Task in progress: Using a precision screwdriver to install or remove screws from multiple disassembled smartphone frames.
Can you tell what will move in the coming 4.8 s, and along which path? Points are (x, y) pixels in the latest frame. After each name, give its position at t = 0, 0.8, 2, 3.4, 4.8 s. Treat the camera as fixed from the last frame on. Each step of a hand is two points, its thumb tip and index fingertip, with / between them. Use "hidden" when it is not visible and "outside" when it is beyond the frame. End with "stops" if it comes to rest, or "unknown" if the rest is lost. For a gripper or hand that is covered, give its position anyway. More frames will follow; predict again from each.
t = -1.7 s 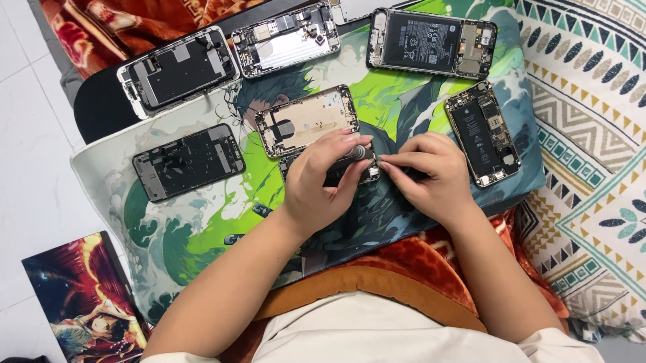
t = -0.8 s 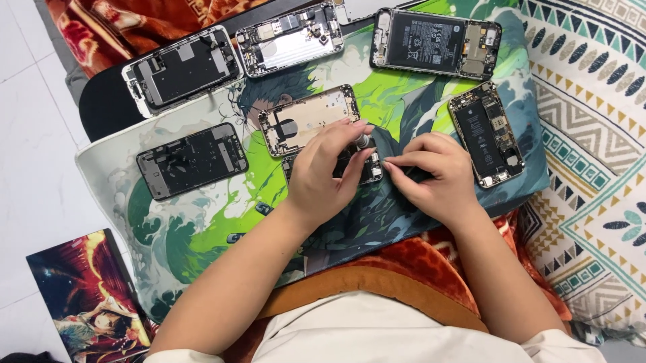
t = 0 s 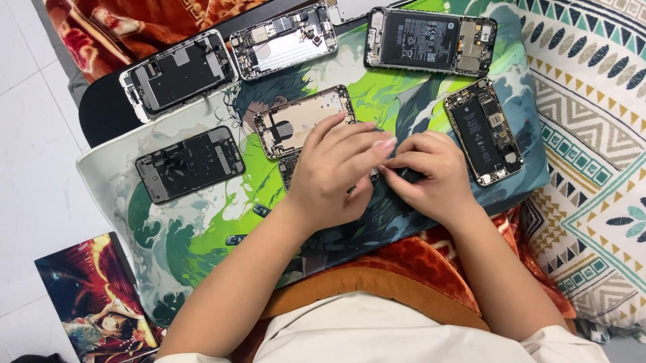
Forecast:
silver precision screwdriver: hidden hidden (353, 150) (379, 174) (365, 163)
left hand: (365, 164)/(398, 142) (361, 166)/(401, 145) (361, 155)/(347, 133) (363, 185)/(396, 177) (368, 166)/(375, 145)

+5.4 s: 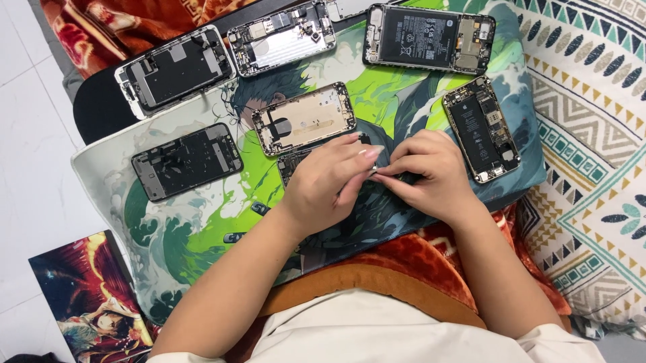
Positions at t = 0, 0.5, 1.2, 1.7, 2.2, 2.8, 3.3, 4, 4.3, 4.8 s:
silver precision screwdriver: (368, 161) (370, 160) (348, 153) (364, 164) (369, 173) (375, 183) (358, 165) (324, 136) (248, 108) (236, 94)
left hand: (369, 167)/(379, 147) (363, 166)/(390, 155) (360, 159)/(342, 135) (368, 170)/(373, 145) (367, 175)/(383, 158) (354, 197)/(391, 188) (364, 171)/(366, 150) (338, 148)/(304, 121) (262, 111)/(204, 87) (249, 99)/(195, 74)
right hand: (378, 168)/(384, 173) (378, 167)/(386, 173) (381, 161)/(381, 163) (386, 154)/(388, 155) (390, 167)/(393, 171) (385, 173)/(390, 175) (385, 171)/(390, 174) (384, 161)/(384, 162) (399, 148)/(394, 166) (399, 152)/(401, 148)

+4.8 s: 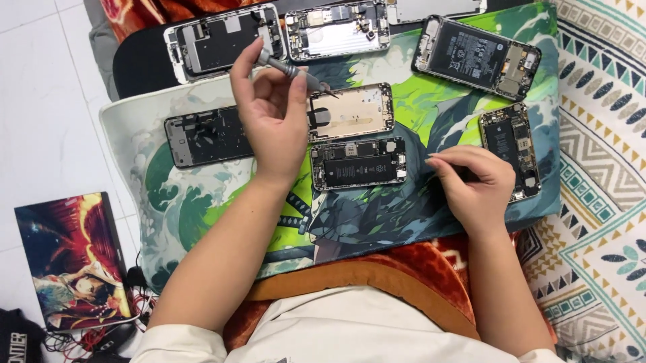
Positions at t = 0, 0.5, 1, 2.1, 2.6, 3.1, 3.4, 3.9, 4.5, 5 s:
right hand: (432, 162)/(437, 159) (426, 169)/(436, 165) (427, 168)/(437, 168) (520, 153)/(508, 161) (472, 157)/(465, 179) (356, 119)/(381, 134) (363, 116)/(383, 127) (356, 119)/(375, 134) (346, 119)/(376, 134) (382, 103)/(391, 116)

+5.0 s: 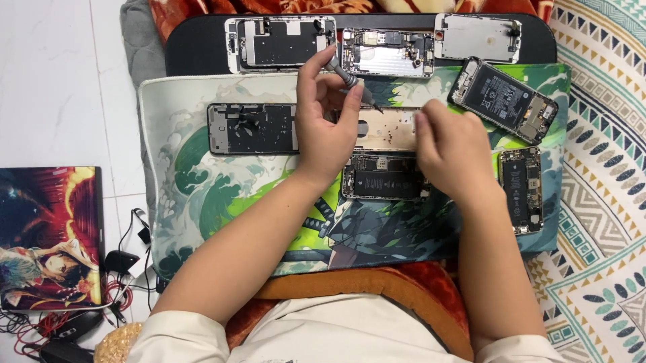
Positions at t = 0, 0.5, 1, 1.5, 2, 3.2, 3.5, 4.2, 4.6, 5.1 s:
silver precision screwdriver: (353, 82) (391, 104) (398, 102) (402, 103) (401, 105) (403, 108) (403, 112) (452, 171) (456, 171) hidden
left hand: (361, 92)/(335, 50) (392, 111)/(392, 73) (396, 113)/(400, 74) (402, 112)/(390, 71) (402, 114)/(391, 73) (401, 117)/(398, 78) (403, 120)/(397, 80) (448, 177)/(471, 157) (450, 175)/(474, 156) (453, 179)/(480, 165)
right hand: (422, 118)/(427, 130) (440, 133)/(446, 136) (432, 135)/(438, 135) (411, 134)/(415, 127) (411, 134)/(416, 129) (408, 135)/(413, 130) (419, 150)/(427, 135) (419, 190)/(443, 157) stops

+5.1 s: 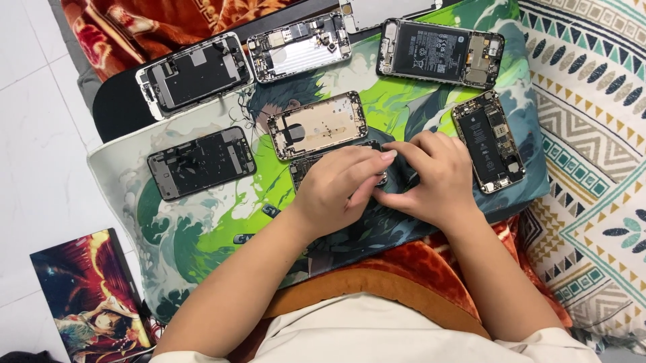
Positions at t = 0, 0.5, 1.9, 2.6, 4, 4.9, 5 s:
silver precision screwdriver: hidden hidden (387, 162) (342, 149) (275, 151) (265, 120) (277, 123)
left hand: (379, 171)/(393, 154) (384, 175)/(400, 162) (393, 174)/(414, 164) (348, 157)/(324, 123) (279, 156)/(268, 154) (279, 111)/(294, 109) (293, 116)/(301, 98)

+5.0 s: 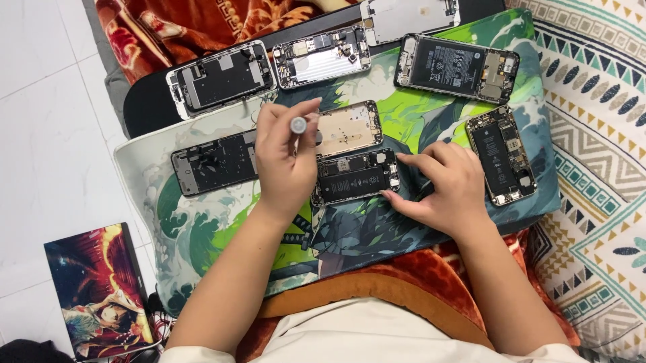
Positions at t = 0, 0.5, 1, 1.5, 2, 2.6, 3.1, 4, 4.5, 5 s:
silver precision screwdriver: (299, 126) (304, 108) (325, 127) (325, 125) (318, 128) (319, 129) (321, 130) (321, 131) (326, 133) (391, 167)
left hand: (314, 120)/(322, 103) (308, 117)/(304, 91) (334, 134)/(317, 106) (333, 131)/(317, 105) (325, 134)/(307, 106) (324, 137)/(310, 111) (326, 137)/(312, 110) (327, 138)/(311, 111) (333, 140)/(316, 114) (390, 173)/(395, 151)
right hand: (386, 189)/(400, 157) (386, 189)/(399, 158) (388, 189)/(400, 158) (389, 188)/(399, 158) (354, 153)/(357, 135) (346, 145)/(347, 142) (346, 145)/(347, 141) (345, 144)/(346, 143) (358, 160)/(363, 133) (375, 190)/(403, 149)

